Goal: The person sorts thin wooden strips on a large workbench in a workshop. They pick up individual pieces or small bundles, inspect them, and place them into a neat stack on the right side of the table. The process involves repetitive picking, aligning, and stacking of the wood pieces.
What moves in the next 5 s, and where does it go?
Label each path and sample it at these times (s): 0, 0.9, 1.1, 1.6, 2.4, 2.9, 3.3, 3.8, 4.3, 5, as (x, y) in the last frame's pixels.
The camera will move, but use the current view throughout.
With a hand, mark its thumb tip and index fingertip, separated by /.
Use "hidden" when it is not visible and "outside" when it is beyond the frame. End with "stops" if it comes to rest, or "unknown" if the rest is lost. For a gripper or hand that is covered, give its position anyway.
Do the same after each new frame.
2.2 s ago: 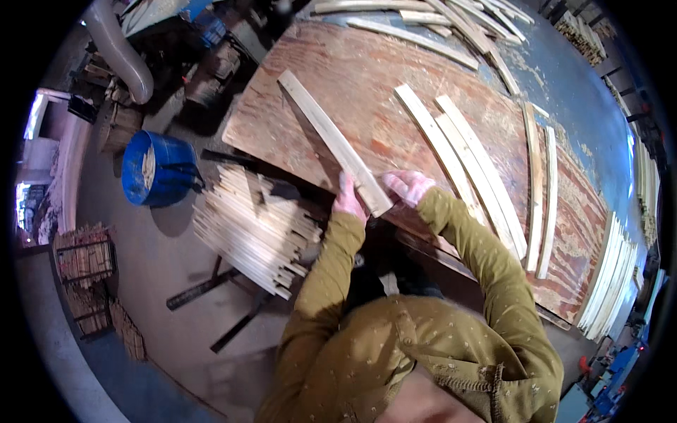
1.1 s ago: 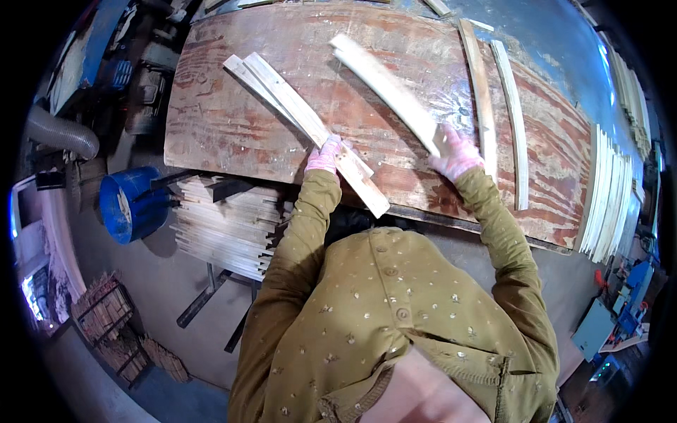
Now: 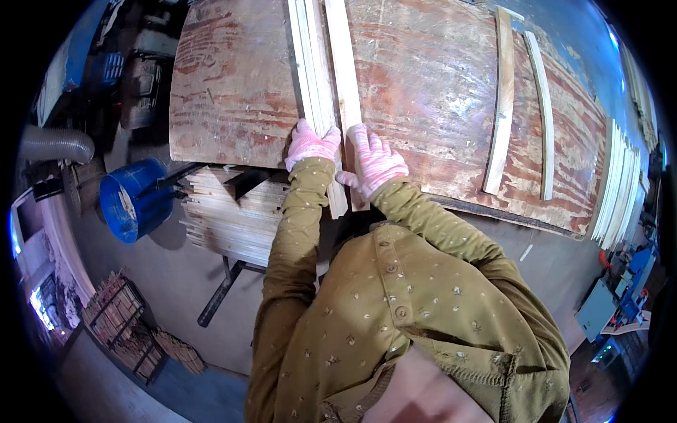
bundle of pale wooden strips: (317, 100) (304, 85) (307, 82) (353, 47) (585, 187) (574, 160) (575, 161) (574, 147) (561, 127) (558, 134)
brown wooden strip: (504, 100) (504, 100) (503, 92) (503, 99) (537, 107) (537, 107) (537, 107) (537, 107) (537, 107) (474, 87)
small bunch of pale wooden strips: hidden hidden hidden hidden hidden hidden (594, 169) (606, 174) (611, 181) hidden
bark-edged wooden strip: hidden hidden hidden hidden hidden (596, 157) (599, 159) (597, 150) (585, 137) (587, 134)
left hand: (335, 130)/(302, 121) (321, 157)/(283, 126) (322, 153)/(285, 121) (353, 130)/(319, 89) (581, 162)/(571, 148) (576, 174)/(570, 161) (582, 169)/(575, 164) (578, 155)/(572, 149) (565, 109)/(562, 115) (480, 118)/(463, 99)
right hand: (349, 171)/(362, 127) (436, 118)/(466, 98) (477, 133)/(507, 123) (480, 146)/(496, 133) (593, 194)/(579, 181) (581, 179)/(577, 171) (583, 190)/(584, 179) (597, 208)/(609, 201) (558, 173)/(556, 150) (562, 184)/(567, 178)

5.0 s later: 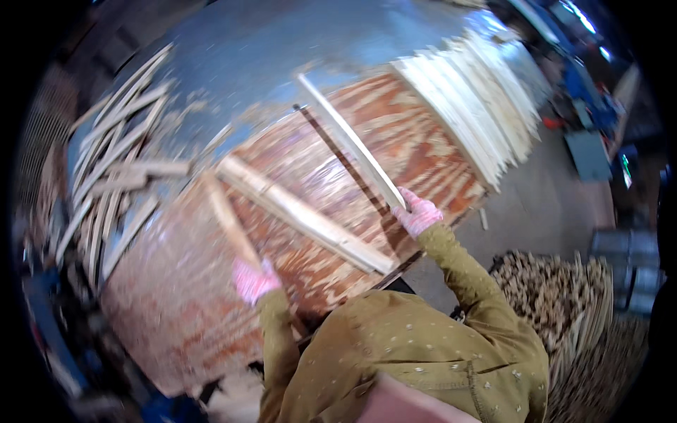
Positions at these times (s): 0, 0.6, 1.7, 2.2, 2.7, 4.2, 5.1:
brown wooden strip: (243, 245) (267, 232) (433, 137) (481, 124) (473, 111) hidden (498, 107)
whitish wooden strip: (300, 222) (300, 222) (285, 221) (273, 223) (298, 224) stops
bark-edged wooden strip: (358, 148) (446, 127) hidden hidden hidden hidden hidden
left hand: (267, 261)/(244, 263) (248, 231)/(255, 216) (294, 241)/(270, 236) (281, 234)/(253, 233) (502, 164)/(490, 144) (500, 131)/(476, 126) (485, 120)/(459, 121)
right hand: (396, 209)/(402, 190) (388, 195)/(385, 176) (460, 184)/(453, 166) (496, 172)/(491, 162) (505, 177)/(486, 170) (503, 153)/(502, 138) (517, 153)/(509, 158)

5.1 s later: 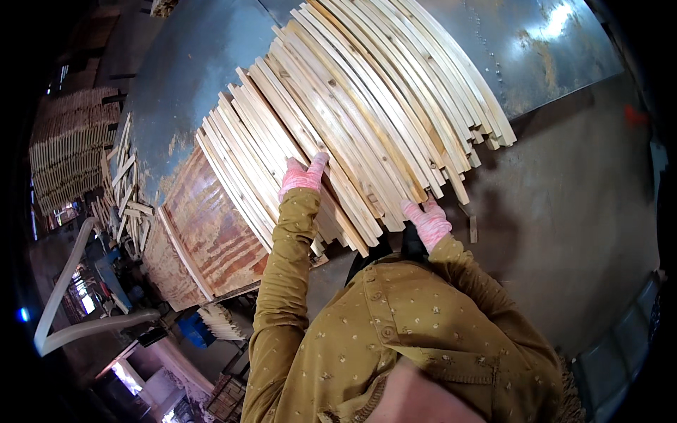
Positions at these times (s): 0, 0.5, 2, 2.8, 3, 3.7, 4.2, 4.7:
whitish wooden strip: (184, 254) (184, 254) (182, 259) outside hidden hidden hidden hidden
bunch of tan wooden strips: hidden hidden hidden hidden hidden (132, 219) (142, 200) (142, 225)
left hand: (324, 155)/(290, 161) (334, 159)/(304, 157) (212, 274)/(195, 284) outside outside (163, 264)/(159, 265) (151, 219)/(147, 224) (139, 229)/(148, 229)
right hand: (404, 203)/(423, 195) (390, 221)/(419, 193) (269, 287)/(280, 276) (217, 320)/(218, 318) (220, 322)/(222, 319) (150, 226)/(151, 218) (124, 192)/(124, 182) (134, 226)/(145, 220)

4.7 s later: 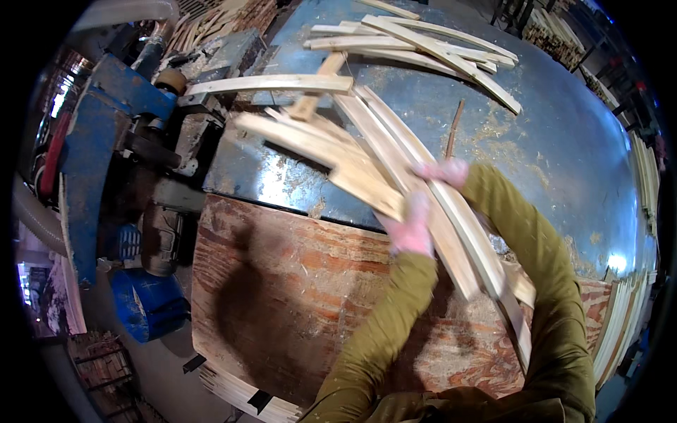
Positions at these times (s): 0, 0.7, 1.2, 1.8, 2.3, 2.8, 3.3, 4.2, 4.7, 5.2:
bunch of tan wooden strips: (434, 201) (460, 297) (460, 297) hidden hidden hidden hidden hidden hidden hidden
bunch of pale wooden slats: (344, 169) (439, 374) stops
long pale wooden strip: (270, 84) (267, 99) (306, 94) (390, 108) (429, 48) (453, 94) (538, 335) (582, 313) (595, 319) (595, 319)
tan wooden strip: hidden hidden hidden (465, 40) (464, 60) (562, 160) (539, 374) (581, 323) (591, 327) (591, 327)
curved wooden strip: (444, 58) (444, 58) (431, 80) (485, 268) (485, 268) (485, 268) hidden hidden hidden hidden
pair of curved wooden strips: (444, 40) (444, 40) (444, 40) (444, 40) (444, 40) (444, 40) (444, 40) (444, 40) (444, 40) (495, 190)
flat pale wooden strip: hidden hidden hidden (476, 165) (476, 165) (476, 165) (476, 165) (476, 165) (487, 225) (495, 310)
left hand: (419, 194)/(379, 196) (336, 112)/(284, 113) (375, 117)/(325, 112) (417, 204)/(407, 196) (448, 76)/(411, 63) (455, 133)/(441, 129) outside/(500, 397) (535, 270)/(536, 244) (518, 258)/(530, 248) (555, 303)/(537, 273)
right hand: (413, 168)/(413, 183) (480, 187)/(489, 149) (473, 140)/(483, 132) (548, 225)/(549, 200) (466, 83)/(475, 70) (581, 230)/(580, 201) outside/(514, 402) (557, 382)/(569, 361) (583, 334)/(596, 318) (561, 275)/(567, 239)

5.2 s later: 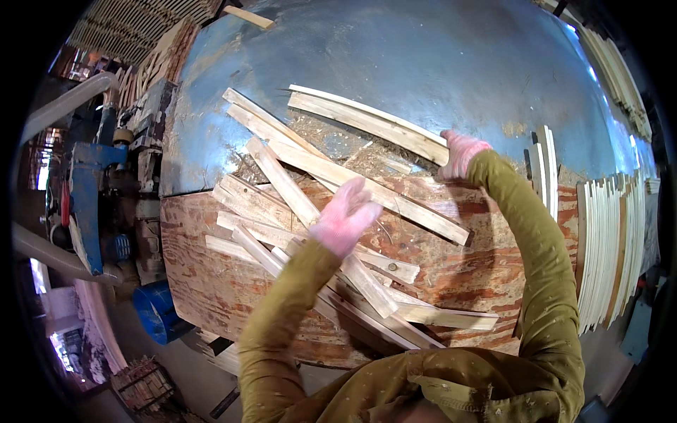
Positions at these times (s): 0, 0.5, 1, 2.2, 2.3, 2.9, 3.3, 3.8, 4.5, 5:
pair of curved wooden strips: (370, 122) (464, 219) (566, 231) hidden hidden hidden hidden hidden hidden hidden
small bundle of wooden slats: (344, 178) (337, 180) (414, 296) (497, 328) (509, 323) (617, 238) hidden hidden hidden hidden
flat pale wooden strip: (315, 222) (315, 222) (315, 222) (315, 222) (315, 222) (315, 222) (315, 222) (322, 218) (471, 246) hidden
knotted wooden strips: hidden hidden hidden hidden hidden hidden (335, 182) (473, 249) (469, 253) (428, 213)
left hand: (375, 204)/(358, 179) (382, 186)/(365, 181) (367, 298)/(372, 269) (472, 325)/(495, 300) (488, 320)/(512, 299) (414, 200)/(380, 190) (383, 206)/(355, 206) (365, 230)/(324, 215) (338, 181)/(300, 174) (432, 254)/(419, 223)
right hand: (444, 177)/(448, 136) (477, 281)/(480, 263) (536, 307)/(543, 285) (520, 332)/(528, 315) (525, 331)/(533, 310) (611, 273)/(623, 265) (603, 259)/(614, 245) (473, 256)/(460, 260) (467, 272)/(461, 265) (440, 243)/(434, 223)

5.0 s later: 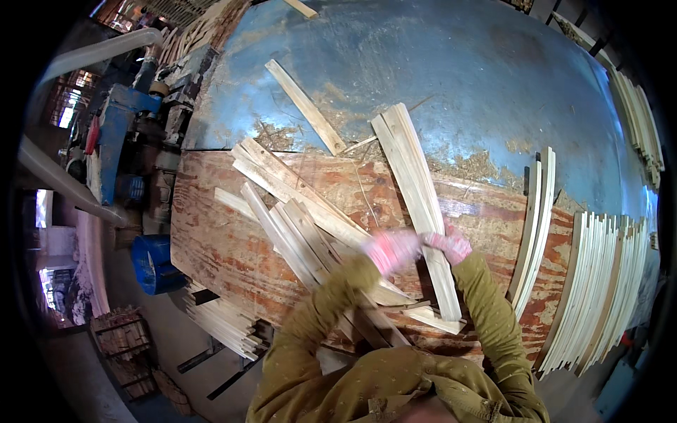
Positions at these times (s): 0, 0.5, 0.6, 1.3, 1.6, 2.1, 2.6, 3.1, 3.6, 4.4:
knotted wooden strips: (421, 206) (462, 210) (462, 206) (514, 272) (515, 280) (552, 269) (545, 285) (558, 294) (556, 286) (536, 280)
narrow pale wooden strip: (306, 107) (321, 103) (369, 134) (444, 252) (487, 231) (554, 273) hidden hidden hidden hidden
left hand: (415, 242)/(409, 212) (347, 139)/(332, 134) (392, 188)/(380, 179) (428, 285)/(423, 276) (438, 304)/(435, 297) (506, 351)/(507, 324) (523, 348)/(523, 311) (494, 303)/(494, 281) (510, 325)/(506, 295) (535, 304)/(528, 290)
right hand: (426, 235)/(427, 218) (466, 241)/(465, 226) (464, 233)/(465, 219) (506, 296)/(509, 275) (500, 299)/(502, 277) (545, 319)/(545, 286) (538, 319)/(543, 306) (539, 350)/(558, 338) (521, 349)/(553, 334) (537, 352)/(555, 337)

